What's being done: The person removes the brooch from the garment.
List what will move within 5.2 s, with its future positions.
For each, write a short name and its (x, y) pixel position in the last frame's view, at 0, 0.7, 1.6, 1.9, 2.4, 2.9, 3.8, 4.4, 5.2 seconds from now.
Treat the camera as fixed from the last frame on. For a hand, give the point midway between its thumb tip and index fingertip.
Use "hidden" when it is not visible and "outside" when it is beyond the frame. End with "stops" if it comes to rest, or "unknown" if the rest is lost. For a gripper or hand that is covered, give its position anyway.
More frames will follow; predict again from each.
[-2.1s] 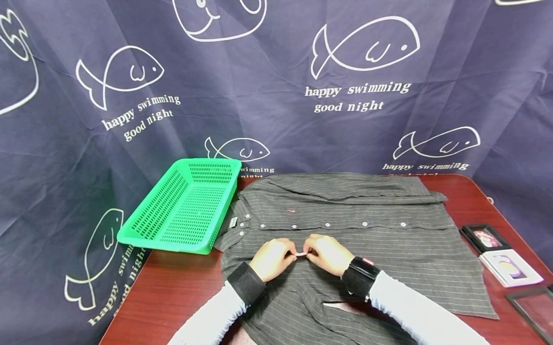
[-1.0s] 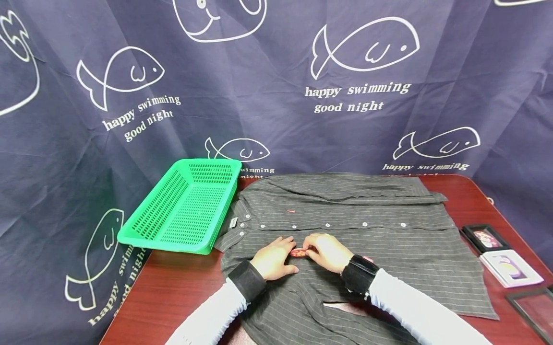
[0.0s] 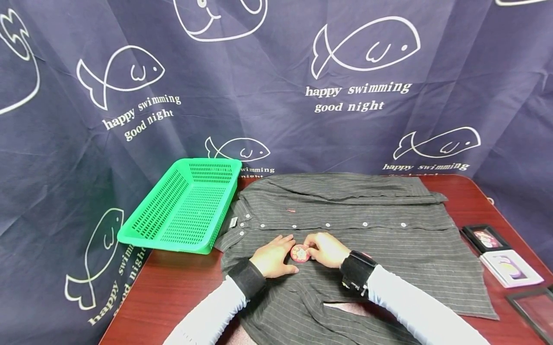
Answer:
round red brooch: (300, 253) (302, 255) (304, 254) (307, 245) (311, 227) (308, 224) (316, 220) (323, 213) (321, 215)
right hand: (313, 253) (316, 256) (319, 255) (321, 247) (324, 230) (321, 226) (329, 222) (338, 216) (335, 220)

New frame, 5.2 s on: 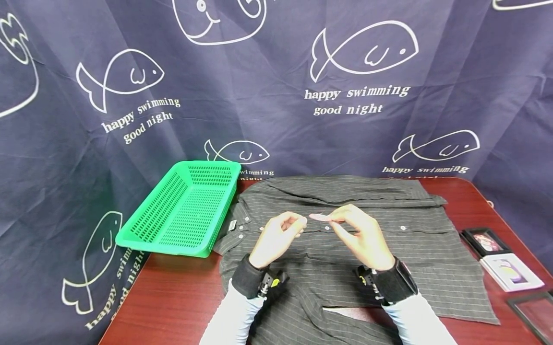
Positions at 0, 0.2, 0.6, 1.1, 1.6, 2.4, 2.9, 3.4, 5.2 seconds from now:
round red brooch: (320, 218) (318, 219) (316, 222) (312, 225) (310, 225) (311, 223) (313, 224) (316, 227) (316, 228)
right hand: (334, 223) (332, 225) (331, 228) (328, 230) (326, 230) (332, 218) (324, 221) (322, 227) (322, 228)

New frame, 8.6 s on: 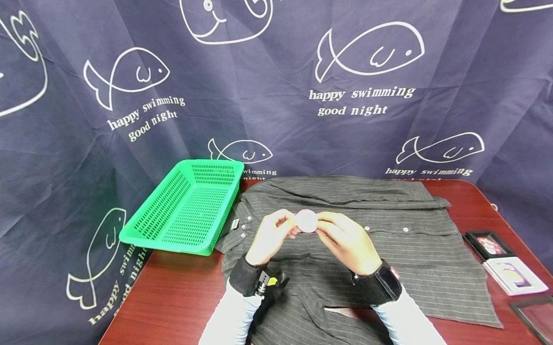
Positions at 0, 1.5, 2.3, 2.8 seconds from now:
round red brooch: (306, 220) (344, 215) (400, 231) (458, 248)
left hand: (304, 223) (297, 227) (290, 235) (293, 247)
right hand: (320, 228) (359, 221) (417, 240) (469, 259)

